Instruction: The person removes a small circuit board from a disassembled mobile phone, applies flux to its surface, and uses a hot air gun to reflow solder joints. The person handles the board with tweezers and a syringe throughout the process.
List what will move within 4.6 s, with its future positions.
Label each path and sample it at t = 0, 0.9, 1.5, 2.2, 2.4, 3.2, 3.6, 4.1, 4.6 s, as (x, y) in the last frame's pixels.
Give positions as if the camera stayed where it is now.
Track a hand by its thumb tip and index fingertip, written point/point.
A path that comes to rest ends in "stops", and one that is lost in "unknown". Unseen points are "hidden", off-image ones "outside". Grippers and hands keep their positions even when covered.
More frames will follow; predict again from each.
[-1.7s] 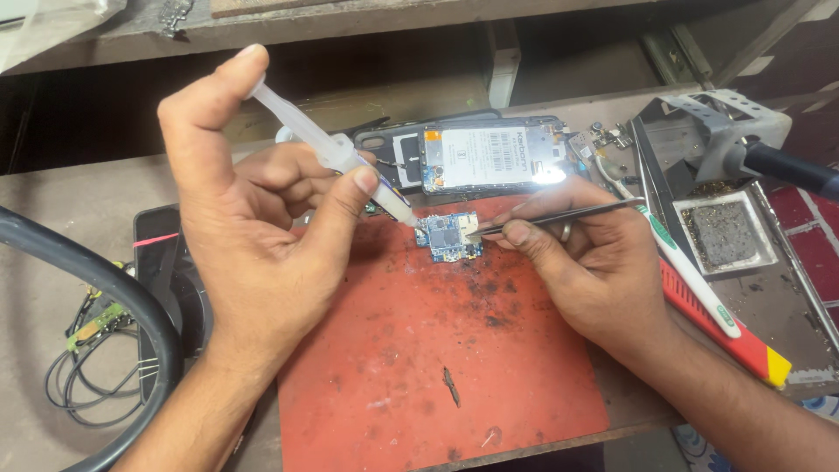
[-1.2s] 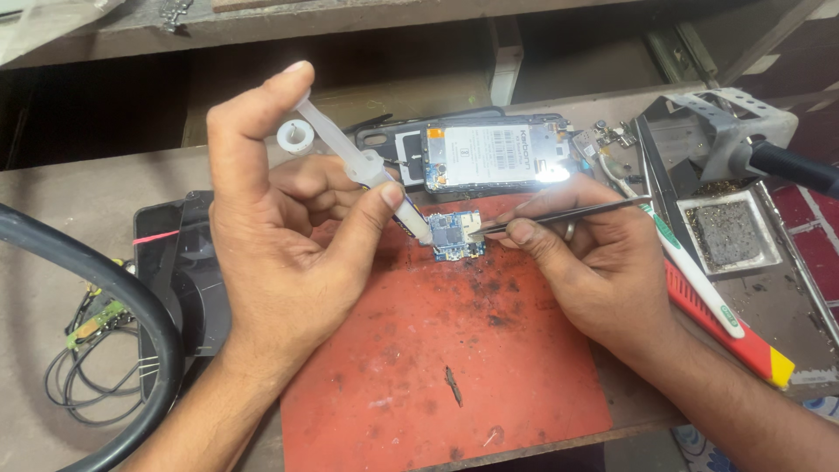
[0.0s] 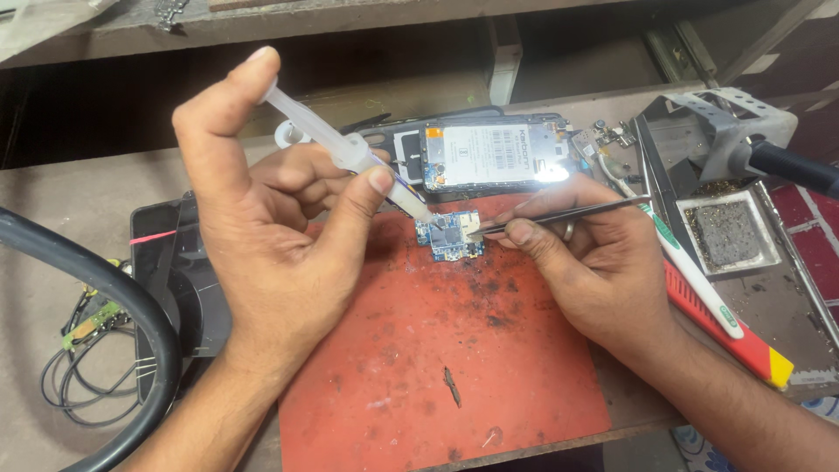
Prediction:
clear plastic flux syringe: (350, 152) (371, 160) (371, 161) (373, 159) (374, 156) (371, 152) stops
left hand: (369, 171)/(256, 66) (393, 173)/(299, 75) (388, 181)/(304, 85) (393, 172)/(309, 75) (394, 165)/(310, 68) (389, 166)/(303, 68) (387, 166)/(303, 68) (385, 162)/(293, 72) (384, 167)/(295, 68)

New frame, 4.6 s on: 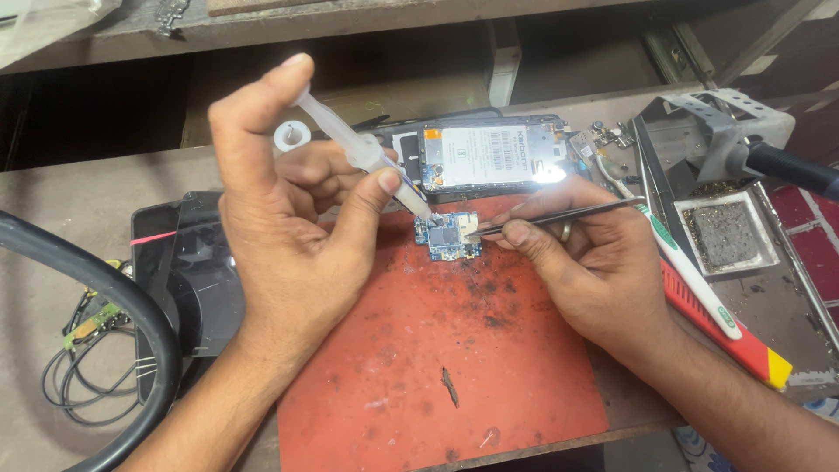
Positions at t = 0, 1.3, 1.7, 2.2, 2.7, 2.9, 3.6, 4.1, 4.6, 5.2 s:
clear plastic flux syringe: (364, 152) (364, 145) (373, 145) (352, 138) (379, 148) (378, 149) (379, 146) (378, 145) (380, 154) (378, 153)
left hand: (382, 167)/(293, 69) (387, 160)/(300, 61) (390, 158)/(306, 72) (370, 154)/(277, 69) (399, 160)/(316, 73) (397, 163)/(315, 66) (393, 159)/(314, 66) (393, 158)/(314, 65) (396, 170)/(315, 70) (392, 165)/(313, 67)

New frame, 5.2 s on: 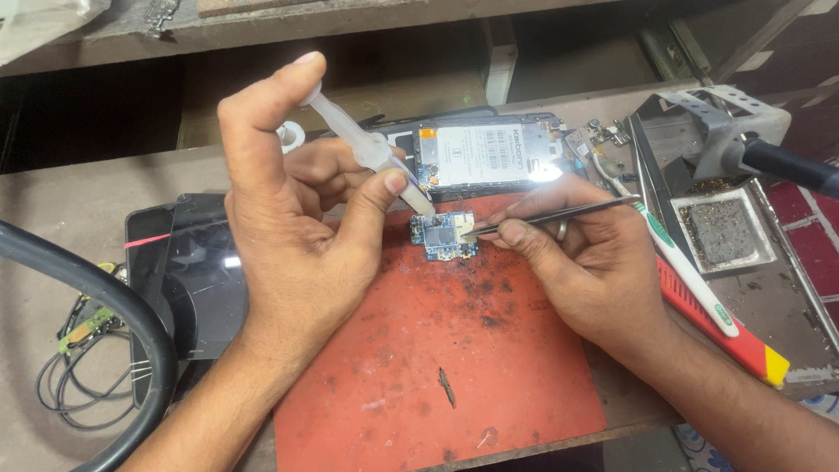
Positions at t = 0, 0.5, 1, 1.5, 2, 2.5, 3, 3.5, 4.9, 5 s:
clear plastic flux syringe: (372, 152) (373, 150) (382, 150) (387, 148) (385, 150) (384, 150) (378, 146) (379, 151) (356, 137) (363, 137)
metal tweezers: (557, 215) (557, 215) (558, 215) (559, 214) (557, 215) (558, 215) (558, 215) (559, 216) (591, 186) (611, 179)
left hand: (387, 164)/(306, 65) (390, 162)/(308, 61) (397, 162)/(314, 68) (401, 162)/(327, 65) (399, 163)/(324, 62) (398, 168)/(325, 66) (400, 168)/(326, 67) (388, 175)/(313, 83) (376, 162)/(245, 47) (384, 159)/(292, 47)
right hand: (513, 231)/(510, 219) (514, 231)/(511, 219) (514, 231)/(510, 220) (513, 231)/(513, 216) (512, 231)/(512, 219) (512, 231)/(511, 220) (512, 231)/(511, 220) (515, 230)/(512, 218) (567, 189)/(572, 171) (589, 176)/(588, 162)

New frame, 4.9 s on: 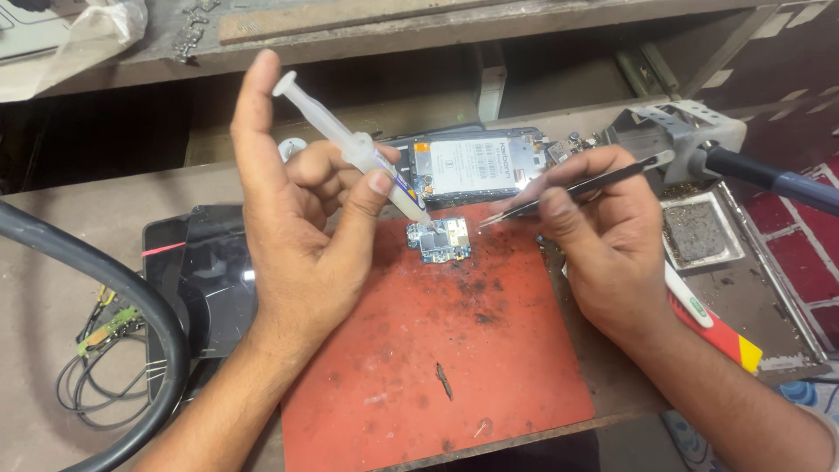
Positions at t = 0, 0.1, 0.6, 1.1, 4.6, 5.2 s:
clear plastic flux syringe: (359, 151) (365, 151) (558, 139) (606, 170) (551, 152) (551, 152)
metal tweezers: (574, 191) (592, 185) (838, 89) (833, 115) outside (448, 173)
left hand: (377, 173)/(260, 73) (384, 169)/(302, 72) (578, 155)/(555, 25) (615, 137)/(628, 61) unknown
right hand: (552, 194)/(557, 178) (571, 183)/(571, 170) (810, 97)/outside (724, 125)/(742, 116) (243, 88)/(211, 64) (372, 176)/(425, 149)

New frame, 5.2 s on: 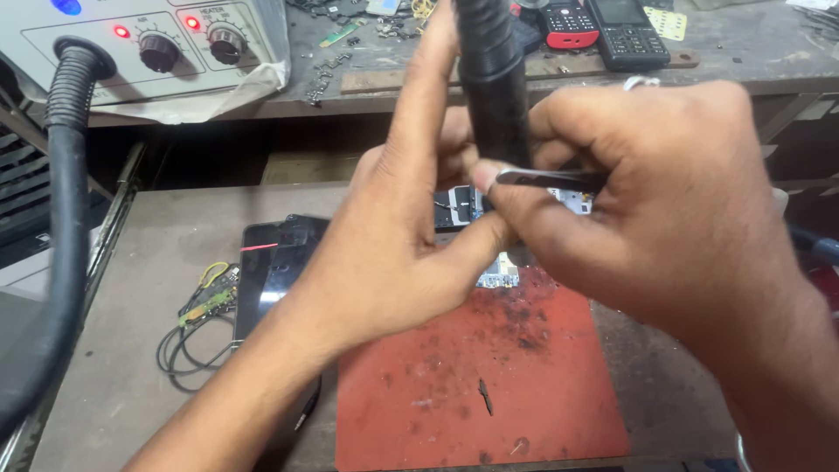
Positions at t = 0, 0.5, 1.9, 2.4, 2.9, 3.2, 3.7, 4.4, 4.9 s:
metal tweezers: (551, 180) (646, 171) (588, 235) (587, 233) (594, 230) (583, 238) stops
black hot air gun: (496, 85) (442, 115) (411, 138) (412, 142) (408, 143) (406, 145) (412, 145) (416, 148) (424, 152)
left hand: (493, 217)/(427, 18) (472, 158)/(355, 9) (454, 168)/(327, 57) (454, 173)/(331, 66) (452, 170)/(328, 64) (449, 169)/(328, 64) (455, 173)/(331, 69) (462, 178)/(340, 71) (464, 183)/(343, 75)
right hand: (491, 175)/(534, 161) (615, 166)/(586, 180) (561, 246)/(567, 235) (564, 243)/(568, 233) (567, 241)/(570, 227) (560, 247)/(563, 235) (559, 250)/(561, 238) stops

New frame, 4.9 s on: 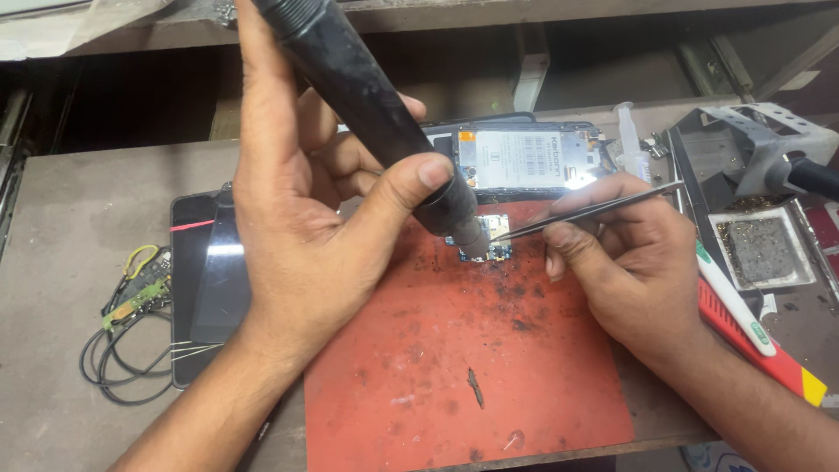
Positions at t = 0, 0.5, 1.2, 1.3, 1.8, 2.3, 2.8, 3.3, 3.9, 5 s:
black hot air gun: (374, 111) (362, 108) (357, 113) (362, 112) (356, 112) (357, 110) (384, 125) (386, 126) (379, 124) (375, 126)
left hand: (433, 154)/outside (426, 145)/outside (423, 146)/outside (425, 146)/outside (422, 144)/outside (422, 144)/outside (431, 143)/(288, 11) (434, 150)/(263, 7) (432, 151)/(248, 12) (429, 145)/(253, 5)

